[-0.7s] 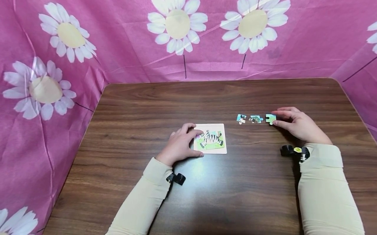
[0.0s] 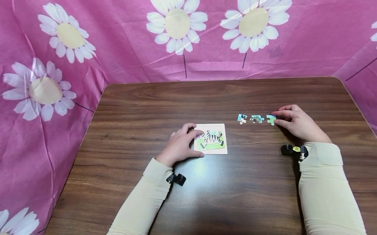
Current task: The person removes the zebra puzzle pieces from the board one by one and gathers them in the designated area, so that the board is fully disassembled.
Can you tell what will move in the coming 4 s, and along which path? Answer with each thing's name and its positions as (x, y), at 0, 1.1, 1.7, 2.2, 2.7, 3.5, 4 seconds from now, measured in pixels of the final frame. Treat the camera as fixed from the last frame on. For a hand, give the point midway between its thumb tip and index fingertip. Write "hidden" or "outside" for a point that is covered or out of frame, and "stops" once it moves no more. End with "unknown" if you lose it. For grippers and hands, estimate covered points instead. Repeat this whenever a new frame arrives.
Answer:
right hand: (280, 118) (255, 117) (230, 127) (219, 132) (208, 135) (209, 140) (210, 140)

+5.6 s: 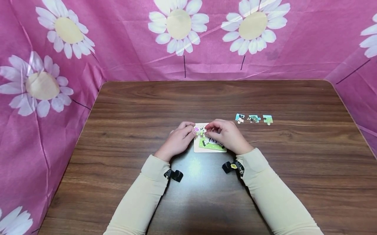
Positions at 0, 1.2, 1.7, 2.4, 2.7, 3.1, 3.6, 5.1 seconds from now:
pink and green puzzle piece: (200, 131) (208, 130) (216, 131) (232, 129) (237, 129) (241, 129) stops
right hand: (209, 132) (216, 131) (226, 133) (243, 131) (248, 131) (252, 131) (253, 131) (212, 138)

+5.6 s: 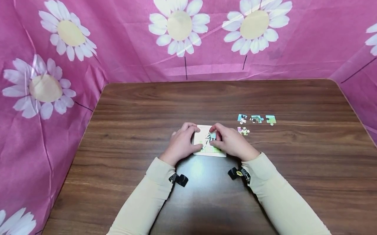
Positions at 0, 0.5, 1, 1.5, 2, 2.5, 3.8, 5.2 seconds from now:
zebra-striped puzzle piece: (211, 138) (211, 137) (211, 139) (212, 142) (212, 144) (215, 144) (220, 140) (220, 139)
right hand: (214, 138) (215, 138) (215, 139) (216, 142) (219, 145) (223, 143) (229, 139) (227, 142)

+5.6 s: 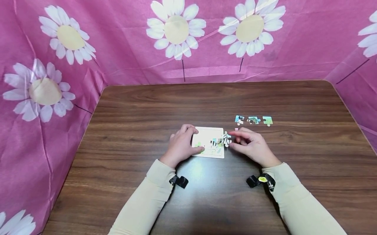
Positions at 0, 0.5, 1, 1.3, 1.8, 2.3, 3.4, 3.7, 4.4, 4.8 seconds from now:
zebra-striped puzzle piece: (226, 139) (240, 137) (251, 133) (255, 132) stops
zebra tail puzzle piece: (215, 142) (215, 142) (215, 142) (215, 142) (215, 142) (215, 142) (217, 144) (218, 144) (221, 141) (228, 140)
right hand: (234, 141) (247, 138) (259, 133) (263, 131) (266, 133) (262, 132) (223, 147) (223, 144) (229, 140) (237, 139)

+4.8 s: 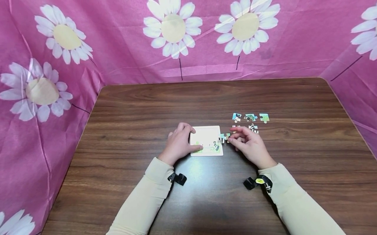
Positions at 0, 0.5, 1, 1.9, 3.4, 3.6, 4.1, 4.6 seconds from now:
zebra tail puzzle piece: (225, 138) (239, 133) (257, 129) (268, 129) hidden (268, 131) stops
right hand: (234, 136) (249, 133) (269, 128) (280, 127) (267, 127) (246, 133) (216, 142) (203, 145)

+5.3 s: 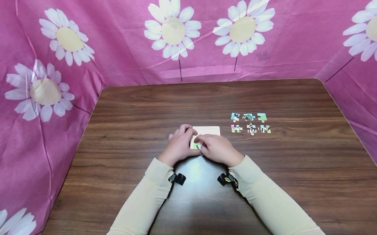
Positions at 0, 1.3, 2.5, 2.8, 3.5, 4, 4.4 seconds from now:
green puzzle piece with zebra hoof: (197, 145) (198, 142) (196, 139) (200, 138) (219, 137) (232, 139) (238, 140)
left hand: (202, 144) (196, 147) (193, 143) (198, 135) (200, 143) stops
right hand: (202, 145) (203, 142) (199, 141) (203, 140) (225, 141) (239, 141) (244, 142)

